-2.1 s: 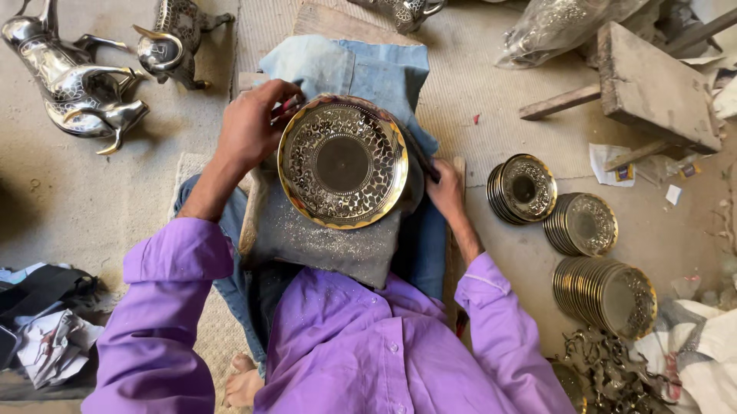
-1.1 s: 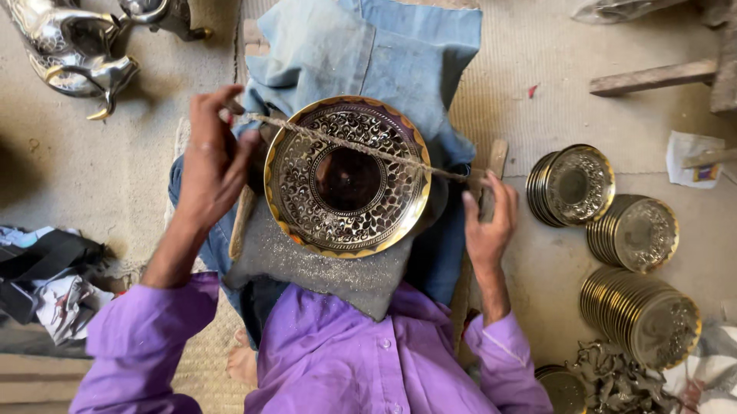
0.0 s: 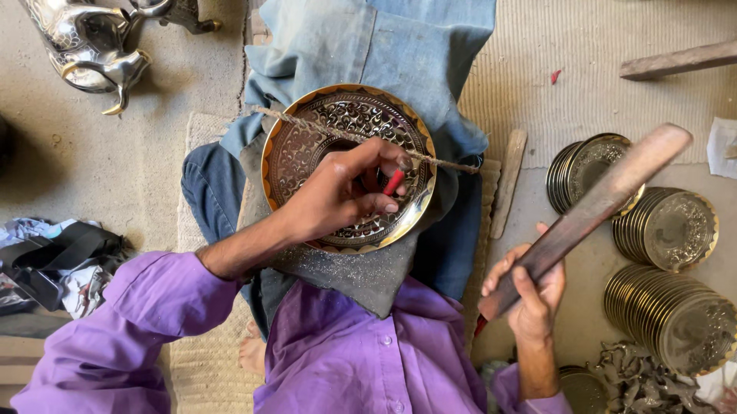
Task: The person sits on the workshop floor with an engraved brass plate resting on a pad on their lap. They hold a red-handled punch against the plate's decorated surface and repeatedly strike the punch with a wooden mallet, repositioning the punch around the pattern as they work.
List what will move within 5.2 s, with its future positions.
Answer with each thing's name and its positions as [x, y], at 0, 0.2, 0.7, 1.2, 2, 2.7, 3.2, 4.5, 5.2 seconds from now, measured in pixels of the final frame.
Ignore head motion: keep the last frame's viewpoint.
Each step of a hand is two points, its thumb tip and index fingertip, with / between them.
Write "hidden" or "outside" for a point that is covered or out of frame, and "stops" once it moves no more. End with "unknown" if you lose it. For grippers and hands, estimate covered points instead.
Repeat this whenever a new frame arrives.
red-handled punch: [395, 182] [396, 199] [397, 210] [401, 205] [403, 205] [407, 203] [408, 201] [399, 199] [373, 190]
dark wooden mallet: [587, 219] [599, 219] [556, 212] [475, 206] [464, 197] [470, 187] [484, 186] [506, 170] [483, 199]
left hand: [396, 209]/[403, 167] [392, 219]/[407, 176] [388, 222]/[409, 194] [391, 226]/[407, 194] [393, 226]/[417, 192] [399, 225]/[422, 195] [400, 221]/[429, 183] [380, 211]/[410, 186] [376, 208]/[374, 174]
right hand: [518, 268]/[542, 224] [506, 273]/[541, 233] [494, 262]/[529, 236] [488, 242]/[525, 207] [490, 233]/[509, 187] [491, 231]/[502, 180] [496, 227]/[516, 171] [485, 229]/[524, 155] [450, 241]/[476, 216]

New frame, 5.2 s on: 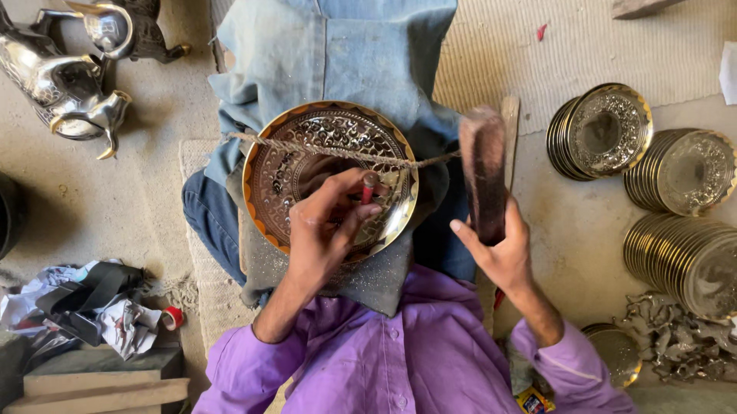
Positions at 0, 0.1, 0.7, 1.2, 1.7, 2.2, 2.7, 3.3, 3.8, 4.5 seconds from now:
red-handled punch: [368, 191] [359, 188] [360, 202] [358, 196] [358, 197] [355, 204] [356, 197] [352, 195] [341, 211] [341, 207]
dark wooden mallet: [485, 176] [475, 172] [438, 183] [418, 165] [418, 168] [440, 187] [420, 146] [438, 176] [422, 179] [361, 122]
left hand: [375, 208]/[367, 175] [369, 208]/[361, 174] [364, 211]/[358, 189] [361, 212]/[356, 182] [359, 213]/[355, 186] [358, 214]/[355, 183] [358, 213]/[355, 185] [356, 204]/[349, 176] [354, 218]/[333, 203] [352, 219]/[335, 201]
right hand: [457, 223]/[480, 194] [463, 221]/[493, 174] [476, 199]/[438, 160] [470, 207]/[437, 141] [475, 211]/[440, 139] [487, 200]/[423, 158] [468, 199]/[454, 120] [485, 191]/[414, 147] [475, 193]/[398, 151] [449, 183]/[378, 134]

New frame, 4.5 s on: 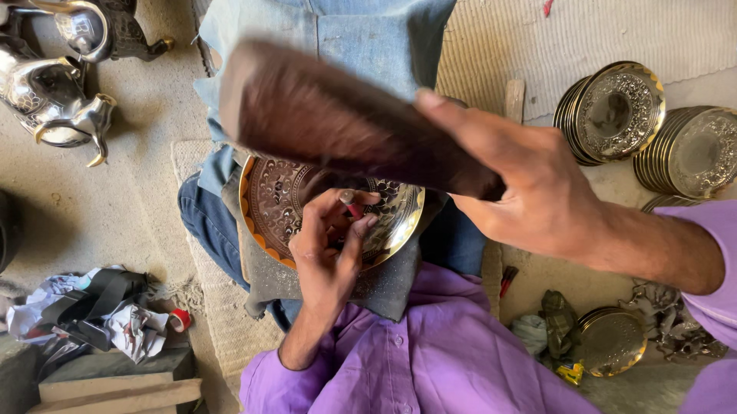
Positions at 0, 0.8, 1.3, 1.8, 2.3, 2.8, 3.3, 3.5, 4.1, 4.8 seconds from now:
red-handled punch: [352, 207] [354, 212] [355, 219] [348, 215] [346, 219] [353, 227] stops
dark wooden mallet: [374, 124] [392, 157] [443, 182] [390, 146] [397, 163] [435, 189] [391, 160] [392, 154] [396, 157] [450, 187]
left hand: [365, 218]/[346, 202] [365, 221]/[347, 200] [364, 225]/[345, 201] [360, 226]/[348, 205] [361, 230]/[339, 209] [363, 235]/[345, 211] stops
right hand: [467, 182]/[395, 141] [477, 200]/[403, 120] [488, 180]/[394, 160] [466, 187]/[419, 119] [457, 198]/[407, 128] [478, 197]/[402, 164] [463, 204]/[402, 126] [467, 201]/[398, 145] [490, 193]/[402, 168] [489, 188]/[402, 159]

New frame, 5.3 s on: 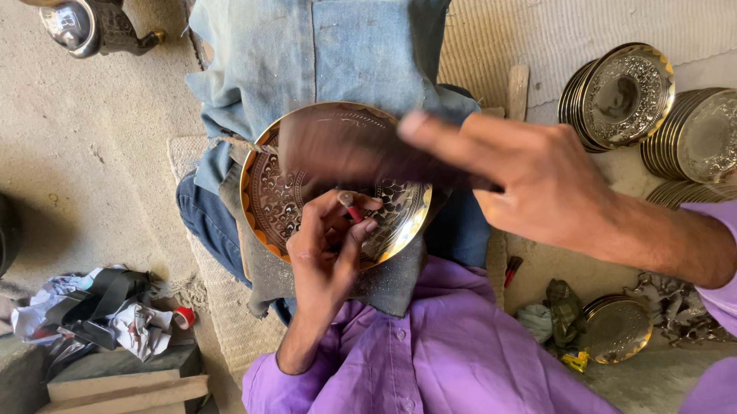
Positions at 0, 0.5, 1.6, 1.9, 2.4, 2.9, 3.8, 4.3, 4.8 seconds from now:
red-handled punch: [354, 210] [315, 213] [321, 210] [318, 210] [320, 216] [316, 220] [323, 210] stops
dark wooden mallet: [403, 153] [425, 153] [449, 154] [420, 131] [366, 97] [362, 167] [381, 101] [376, 139] [428, 174]
left hand: [365, 220]/[350, 194] [337, 219]/[307, 198] [337, 221]/[308, 192] [337, 222]/[308, 196] [335, 224]/[309, 200] [335, 227]/[306, 210] [340, 219]/[314, 198] [338, 221]/[314, 208] [338, 221]/[316, 206]
right hand: [485, 180]/[413, 117] [473, 203]/[459, 131] [450, 220]/[480, 164] [443, 211]/[469, 120] [430, 185]/[435, 86] [441, 194]/[366, 132] [445, 176]/[452, 80] [455, 188]/[393, 106] [476, 183]/[384, 143]

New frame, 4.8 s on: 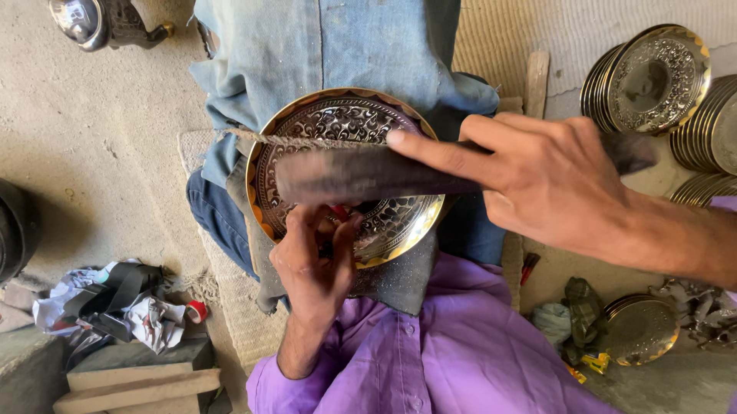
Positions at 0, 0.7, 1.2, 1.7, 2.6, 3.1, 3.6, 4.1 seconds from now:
red-handled punch: [339, 210] [340, 206] [342, 207] [345, 200] [352, 204] [354, 198] [357, 203] [356, 196]
dark wooden mallet: [449, 168] [399, 131] [448, 162] [446, 162] [466, 168] [420, 137] [462, 166] [418, 125]
left hand: [353, 218]/[329, 202] [350, 219]/[331, 200] [352, 217]/[334, 202] [362, 214]/[338, 186] [363, 210]/[345, 190] [365, 212]/[350, 181] [361, 212]/[354, 178] [360, 212]/[357, 176]
right hand: [501, 178]/[402, 134] [483, 184]/[420, 91] [499, 178]/[411, 120] [500, 179]/[440, 120] [509, 173]/[425, 143] [494, 187]/[448, 106] [509, 170]/[423, 142] [514, 162]/[427, 137]

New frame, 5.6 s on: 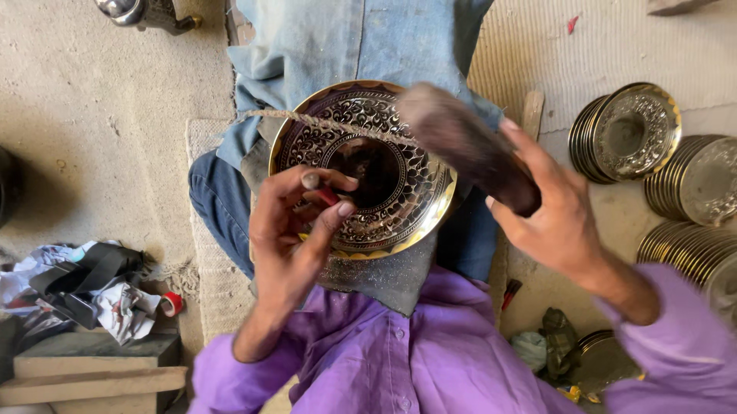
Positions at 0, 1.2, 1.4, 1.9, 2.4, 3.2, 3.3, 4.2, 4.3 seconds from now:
red-handled punch: [325, 193] [447, 219] [447, 217] [447, 216] [447, 215] [445, 214] [445, 214] [409, 163] [397, 167]
dark wooden mallet: [472, 149] [585, 247] [665, 291] [525, 226] [585, 217] [596, 206] [535, 217] [547, 211] [510, 172]
left hand: [346, 203]/[321, 172] [436, 241]/[479, 215] [434, 240]/[479, 214] [434, 237]/[477, 212] [432, 234]/[476, 213] [432, 232]/[475, 211] [433, 230]/[475, 212] [414, 186]/[416, 142] [407, 192]/[396, 150]
right hand: [497, 199]/[516, 130] [535, 267]/[611, 252] [549, 260]/[598, 261] [539, 254]/[578, 219] [541, 253]/[598, 205] [554, 245]/[587, 203] [553, 248]/[590, 204] [481, 225]/[508, 211] [471, 219]/[500, 193]

